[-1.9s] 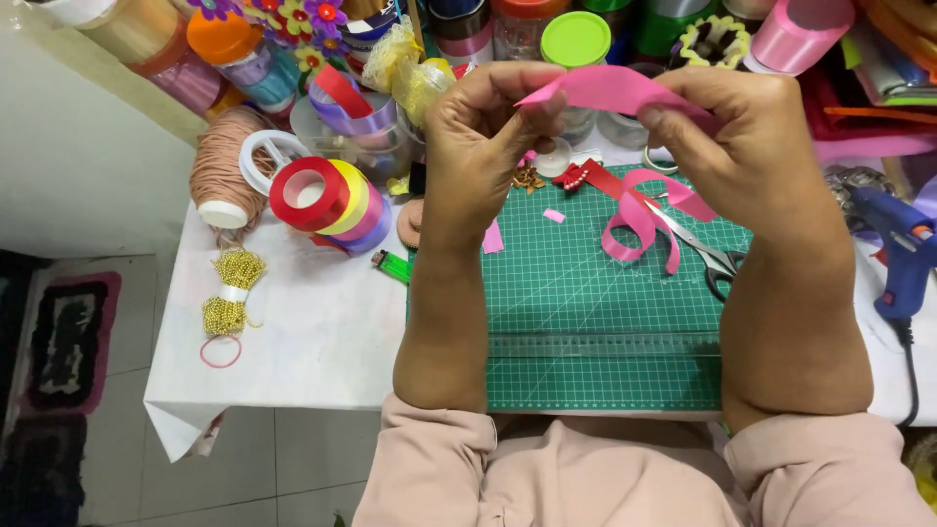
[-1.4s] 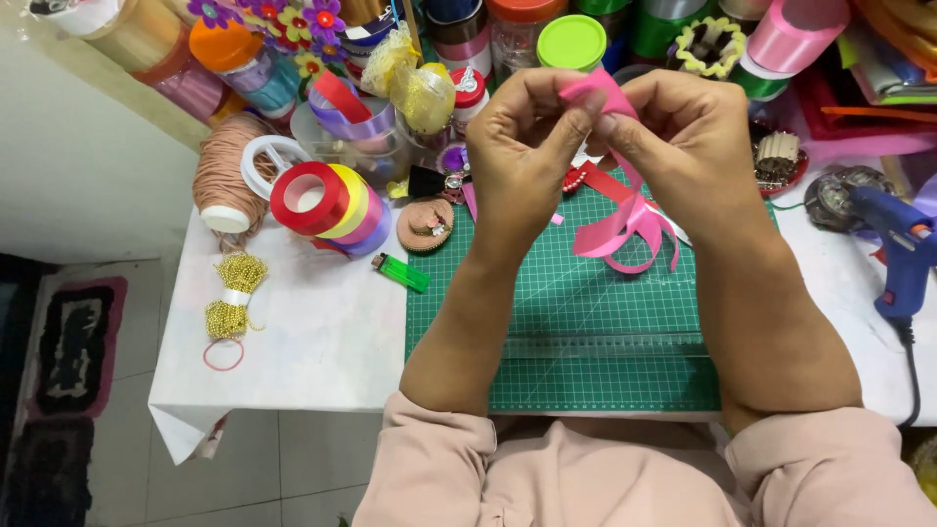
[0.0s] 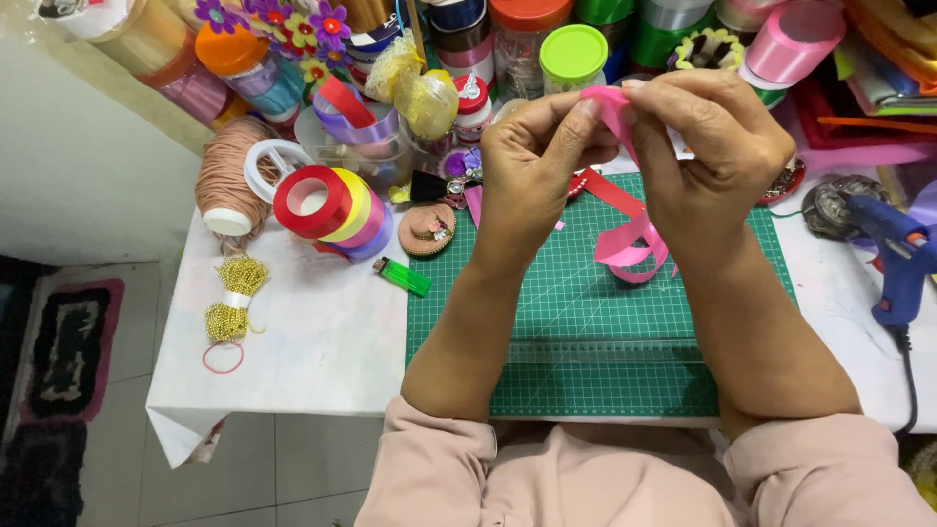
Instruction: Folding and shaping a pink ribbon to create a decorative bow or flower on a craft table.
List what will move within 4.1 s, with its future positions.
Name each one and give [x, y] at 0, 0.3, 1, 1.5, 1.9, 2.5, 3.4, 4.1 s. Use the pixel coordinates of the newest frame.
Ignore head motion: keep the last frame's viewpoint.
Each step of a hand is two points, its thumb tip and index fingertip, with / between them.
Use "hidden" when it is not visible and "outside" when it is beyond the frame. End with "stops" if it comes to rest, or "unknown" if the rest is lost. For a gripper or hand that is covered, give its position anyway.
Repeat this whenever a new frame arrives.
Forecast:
long pink satin ribbon: [621, 126] [620, 134] [617, 183] [619, 197] [622, 186] [622, 190] [628, 189] [633, 179]
left hand: [596, 105]/[617, 92] [595, 112]/[616, 102] [581, 117]/[603, 116] [568, 111]/[610, 120] [593, 123]/[600, 118] [598, 130]/[602, 122] [608, 130]/[604, 142] [611, 117]/[618, 112]
right hand: [627, 93]/[631, 86] [616, 106]/[619, 95] [619, 117]/[607, 114] [611, 119]/[611, 117] [617, 122]/[611, 111] [606, 137]/[605, 130] [603, 129]/[609, 139] [616, 111]/[625, 117]

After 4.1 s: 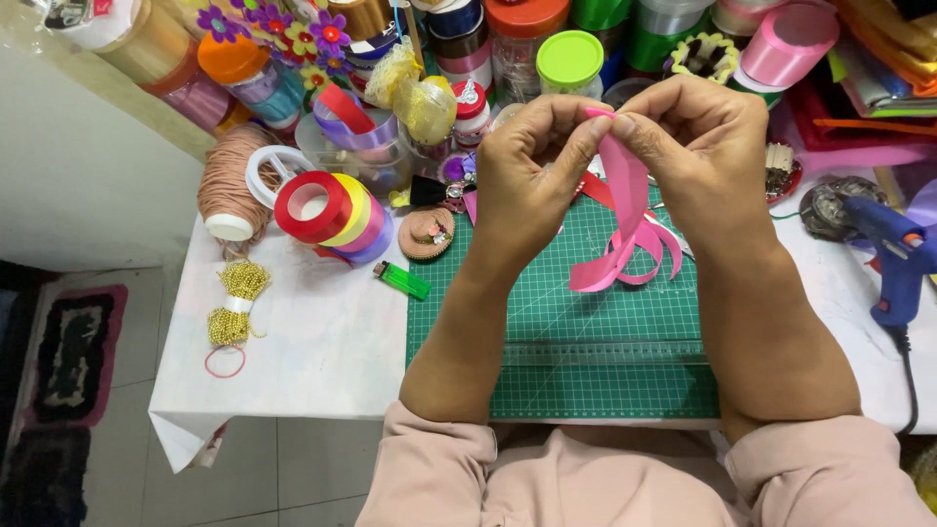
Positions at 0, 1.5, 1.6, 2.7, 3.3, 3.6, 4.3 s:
long pink satin ribbon: [627, 183] [627, 183] [628, 183] [610, 187] [608, 198] [604, 199] [602, 187]
left hand: [603, 123]/[610, 118] [611, 124]/[613, 118] [611, 125]/[614, 118] [598, 137]/[607, 118] [622, 147]/[615, 133] [616, 148]/[605, 123] [607, 132]/[592, 89]

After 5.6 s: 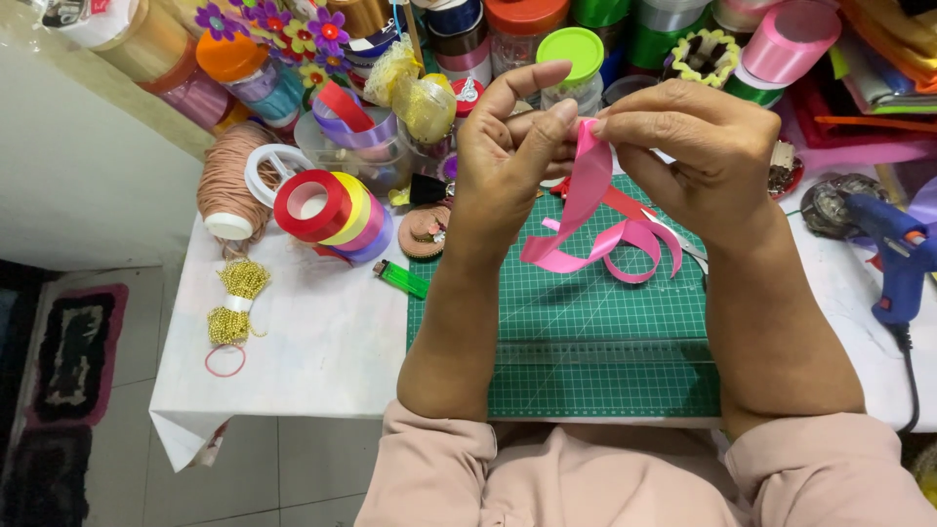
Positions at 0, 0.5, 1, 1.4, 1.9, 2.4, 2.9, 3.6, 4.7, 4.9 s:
long pink satin ribbon: [589, 183] [586, 179] [591, 179] [596, 179] [600, 180] [602, 180] [614, 181] [619, 183] [611, 182] [619, 182]
left hand: [571, 109]/[567, 71] [592, 128]/[557, 60] [603, 125]/[563, 62] [605, 128]/[564, 60] [609, 130]/[569, 58] [605, 122]/[566, 48] [614, 132]/[584, 67] [614, 143]/[587, 73] [616, 144]/[597, 78] [626, 149]/[602, 80]
right hand: [605, 124]/[599, 132] [622, 112]/[604, 100] [606, 116]/[609, 118] [611, 116]/[614, 116] [614, 115]/[621, 119] [617, 114]/[621, 121] [616, 113]/[620, 116] [621, 111]/[625, 116] [618, 118]/[615, 97] [620, 107]/[617, 94]

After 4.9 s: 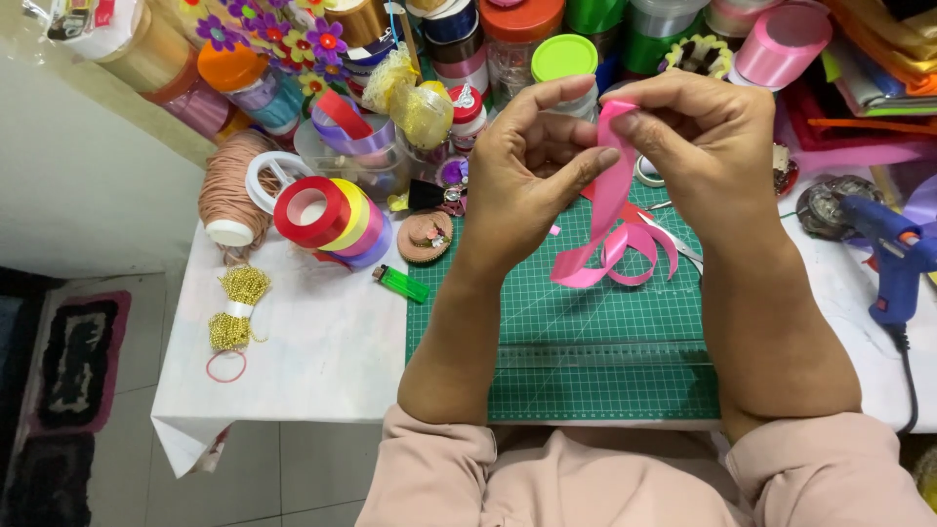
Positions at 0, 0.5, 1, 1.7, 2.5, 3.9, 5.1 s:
long pink satin ribbon: [612, 186] [606, 183] [584, 176] [541, 148] [598, 132] [625, 126] [621, 144]
left hand: [617, 154]/[593, 86] [600, 129]/[573, 75] [559, 109]/[552, 95] [473, 96]/[432, 78] [541, 108]/[488, 79] [576, 120]/[532, 65] [590, 131]/[561, 81]
right hand: [612, 113]/[609, 100] [611, 122]/[605, 117] [571, 157]/[584, 121] [559, 158]/[607, 108] [576, 133]/[570, 120] [598, 124]/[607, 103] [615, 117]/[634, 90]

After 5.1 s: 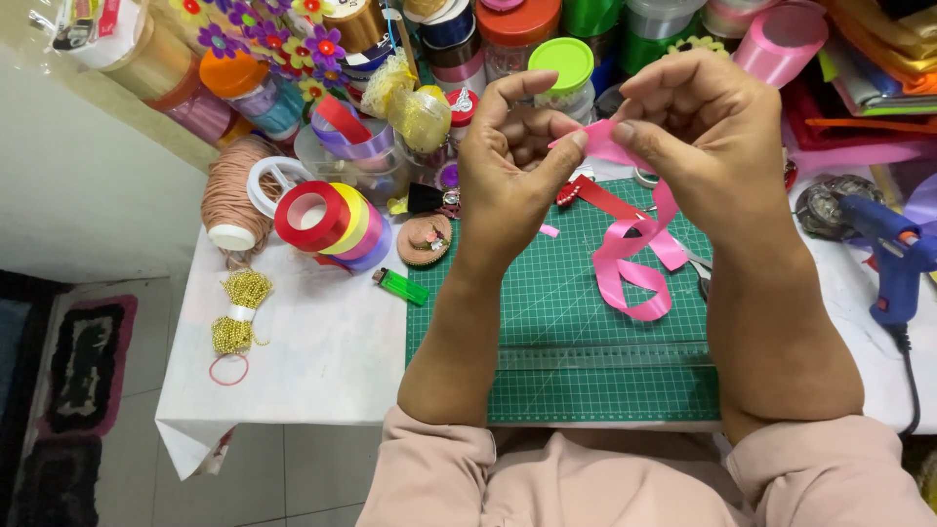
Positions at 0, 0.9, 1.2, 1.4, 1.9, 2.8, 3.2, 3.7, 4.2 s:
long pink satin ribbon: [615, 146] [659, 100] [689, 146] [677, 229] [616, 241] [592, 177] [557, 206] [581, 236] [604, 242]
left hand: [584, 134]/[554, 85] [573, 121]/[535, 74] [578, 129]/[533, 78] [575, 129]/[533, 76] [559, 129]/[520, 71] [472, 95]/[384, 53] [560, 138]/[458, 34] [602, 177]/[547, 65] [629, 158]/[567, 55]
right hand: [609, 120]/[627, 93] [601, 123]/[613, 78] [606, 121]/[613, 118] [581, 138]/[591, 135] [576, 156]/[570, 143] [541, 450]/[485, 418] [589, 154]/[580, 135] [592, 176]/[586, 173] [631, 109]/[633, 122]

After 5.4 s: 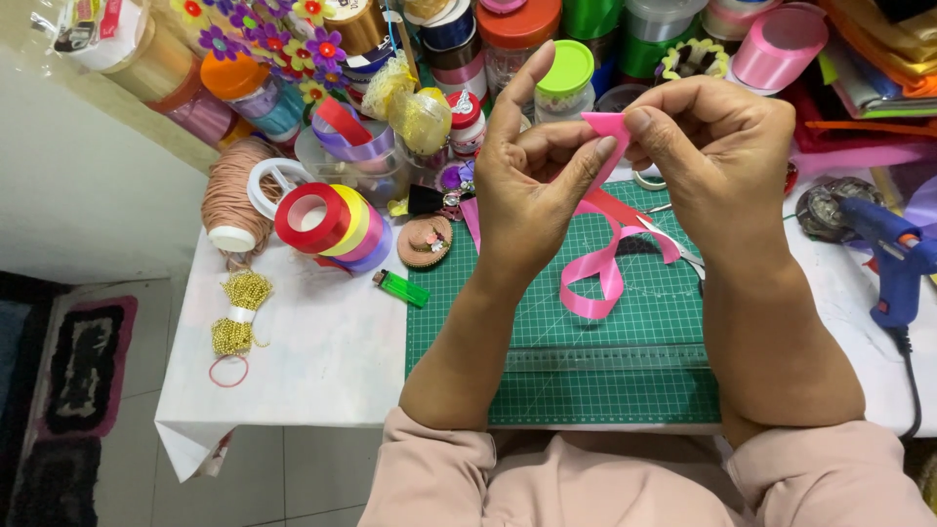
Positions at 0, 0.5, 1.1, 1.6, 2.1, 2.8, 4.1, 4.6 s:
long pink satin ribbon: [603, 205] [603, 218] [601, 210] [602, 211] [599, 209] [599, 207] [637, 193] [644, 198]
left hand: [615, 142]/[554, 57] [613, 144]/[542, 48] [614, 150]/[540, 47] [608, 144]/[525, 46] [604, 144]/[519, 47] [606, 145]/[520, 45] [589, 143]/[533, 52] [594, 147]/[536, 49]
right hand: [629, 104]/[626, 119] [622, 121]/[622, 132] [621, 125]/[621, 136] [612, 134]/[617, 131] [610, 129]/[610, 129] [618, 120]/[622, 124] [607, 136]/[613, 132] [602, 147]/[606, 145]

